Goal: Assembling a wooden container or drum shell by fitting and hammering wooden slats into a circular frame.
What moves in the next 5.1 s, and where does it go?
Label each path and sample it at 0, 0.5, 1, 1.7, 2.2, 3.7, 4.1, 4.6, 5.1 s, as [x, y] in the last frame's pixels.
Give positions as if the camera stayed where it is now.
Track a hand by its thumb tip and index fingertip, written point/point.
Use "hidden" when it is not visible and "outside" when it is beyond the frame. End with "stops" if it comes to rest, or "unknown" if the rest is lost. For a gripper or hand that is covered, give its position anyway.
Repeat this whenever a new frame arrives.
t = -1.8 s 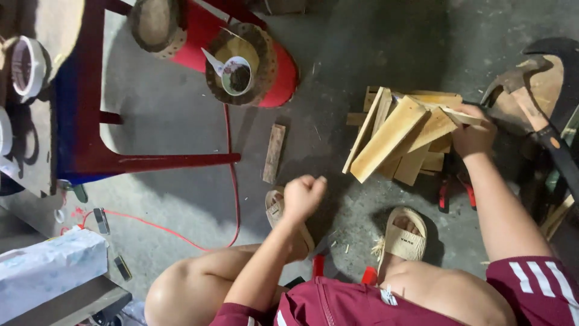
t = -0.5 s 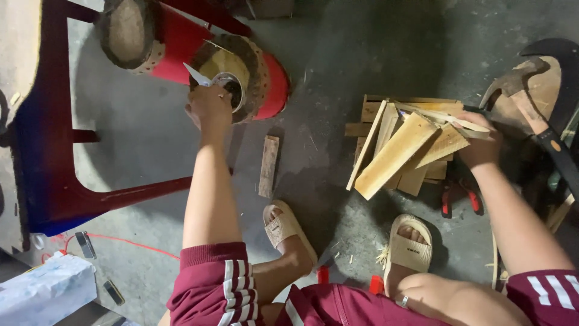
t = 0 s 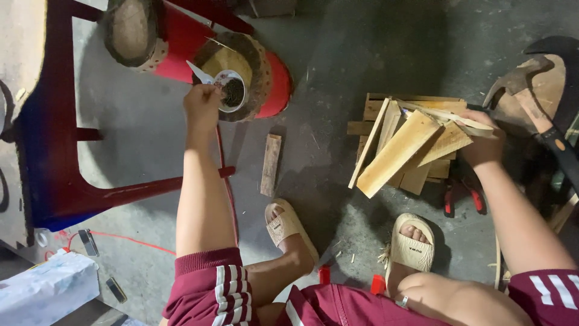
wooden slat shell with bamboo hoop: [410, 143] [409, 143] [391, 148] [392, 137] [397, 139] [405, 142] [406, 142] [411, 148] [406, 152]
claw hammer with black grip: [543, 125] [543, 125] [543, 125] [543, 125] [543, 125] [543, 125] [534, 120] [546, 116] [526, 119]
left hand: [217, 94]/[218, 92] [227, 95]/[229, 85] [428, 232]/[432, 226] [433, 136]/[424, 132] [430, 116]/[432, 113] [438, 114]/[438, 112] [443, 114]/[437, 113] [439, 120]/[437, 115] [436, 125]/[430, 119]
right hand: [456, 125]/[461, 116] [457, 125]/[462, 116] [442, 123]/[449, 118] [444, 120]/[445, 117] [448, 122]/[449, 120] [494, 115]/[499, 104] [518, 123]/[526, 111] [522, 119]/[533, 132] [488, 123]/[501, 115]

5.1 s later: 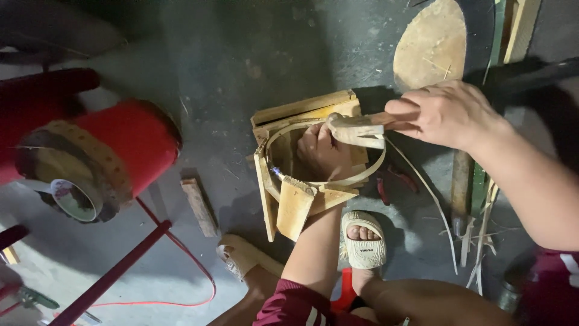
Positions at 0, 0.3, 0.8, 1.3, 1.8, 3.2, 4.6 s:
claw hammer with black grip: [430, 113] [430, 119] [435, 119] [431, 111] [433, 113] [436, 115] [442, 121]
right hand: [393, 117]/[403, 107] [397, 117]/[403, 113] [391, 120]/[407, 117] [401, 111]/[409, 109] [400, 114]/[415, 110] [401, 117]/[403, 111] [405, 121]/[403, 114]

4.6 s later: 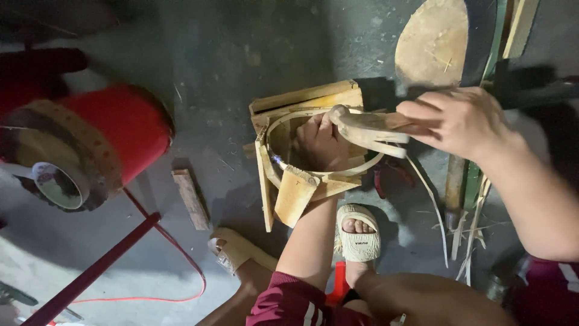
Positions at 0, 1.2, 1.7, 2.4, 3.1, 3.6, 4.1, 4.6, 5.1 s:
right hand: [404, 113]/[403, 106] [404, 114]/[404, 107] [400, 113]/[402, 115] [404, 112]/[411, 109] [397, 116]/[412, 110] [404, 113]/[411, 104] [416, 110]/[421, 103] [405, 111]/[409, 105] [412, 113]/[413, 103]

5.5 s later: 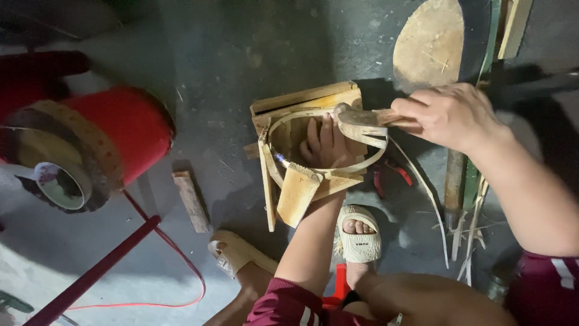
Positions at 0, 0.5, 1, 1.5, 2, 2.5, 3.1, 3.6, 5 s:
wooden slat shell with bamboo hoop: [318, 161] [317, 163] [317, 161] [319, 161] [320, 162] [321, 161] [321, 160] [322, 160] [283, 163]
claw hammer with black grip: [430, 111] [432, 114] [430, 113] [435, 116] [437, 105] [431, 106] [436, 110] [432, 103] [447, 96]
left hand: [349, 130]/[336, 115] [350, 133]/[339, 121] [355, 131]/[337, 115] [365, 130]/[339, 116] [355, 128]/[339, 118] [360, 132]/[341, 117] [359, 132]/[340, 116] [352, 132]/[346, 123] [268, 195]/[237, 154]
right hand: [399, 113]/[404, 106] [406, 114]/[406, 107] [397, 110]/[405, 108] [398, 112]/[409, 107] [408, 110]/[410, 102] [401, 108]/[401, 104] [399, 111]/[410, 105] [398, 101]/[408, 105] [322, 156]/[327, 134]

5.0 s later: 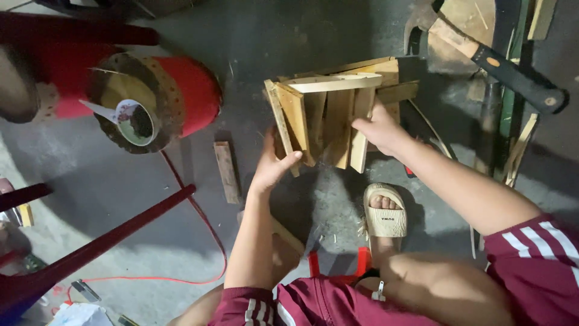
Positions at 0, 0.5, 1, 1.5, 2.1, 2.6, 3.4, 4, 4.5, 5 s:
wooden slat shell with bamboo hoop: [323, 120] [327, 121] [315, 127] [315, 127] [315, 127] [326, 110] [326, 106] [335, 115] [343, 112] [343, 111]
left hand: [308, 150]/[278, 119] [307, 150]/[285, 131] [270, 196]/[260, 157] [210, 226]/[213, 190] [286, 146]/[282, 143] [303, 152]/[286, 128] [302, 152]/[282, 124] [308, 147]/[285, 125] [313, 150]/[290, 128] [316, 149]/[288, 126]
right hand: [355, 123]/[360, 105] [352, 118]/[363, 102] [399, 137]/[401, 110] [438, 191]/[433, 158] [337, 132]/[338, 126] [319, 136]/[328, 141] [303, 167]/[303, 158] [318, 150]/[330, 122] [304, 151]/[302, 139] [303, 156]/[299, 145]

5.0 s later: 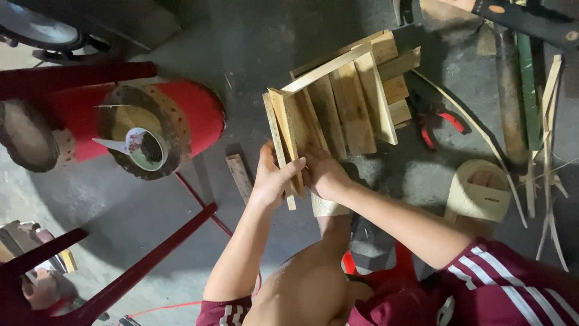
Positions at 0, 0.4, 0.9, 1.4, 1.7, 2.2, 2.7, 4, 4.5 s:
wooden slat shell with bamboo hoop: [327, 116] [322, 116] [315, 120] [316, 122] [314, 122] [313, 120] [316, 119] [327, 114] [327, 107]
left hand: [309, 159]/[279, 140] [306, 158]/[281, 142] [302, 151]/[279, 141] [303, 151]/[278, 141] [303, 150]/[278, 138] [304, 151]/[277, 139] [282, 153]/[270, 134] [332, 158]/[286, 124] [322, 161]/[287, 124]
right hand: [299, 167]/[293, 157] [333, 132]/[332, 126] [361, 99]/[369, 101] [365, 107]/[372, 109] [358, 112]/[372, 100] [358, 70]/[366, 67] [357, 65]/[358, 68] [361, 109]/[369, 102] [459, 25]/outside

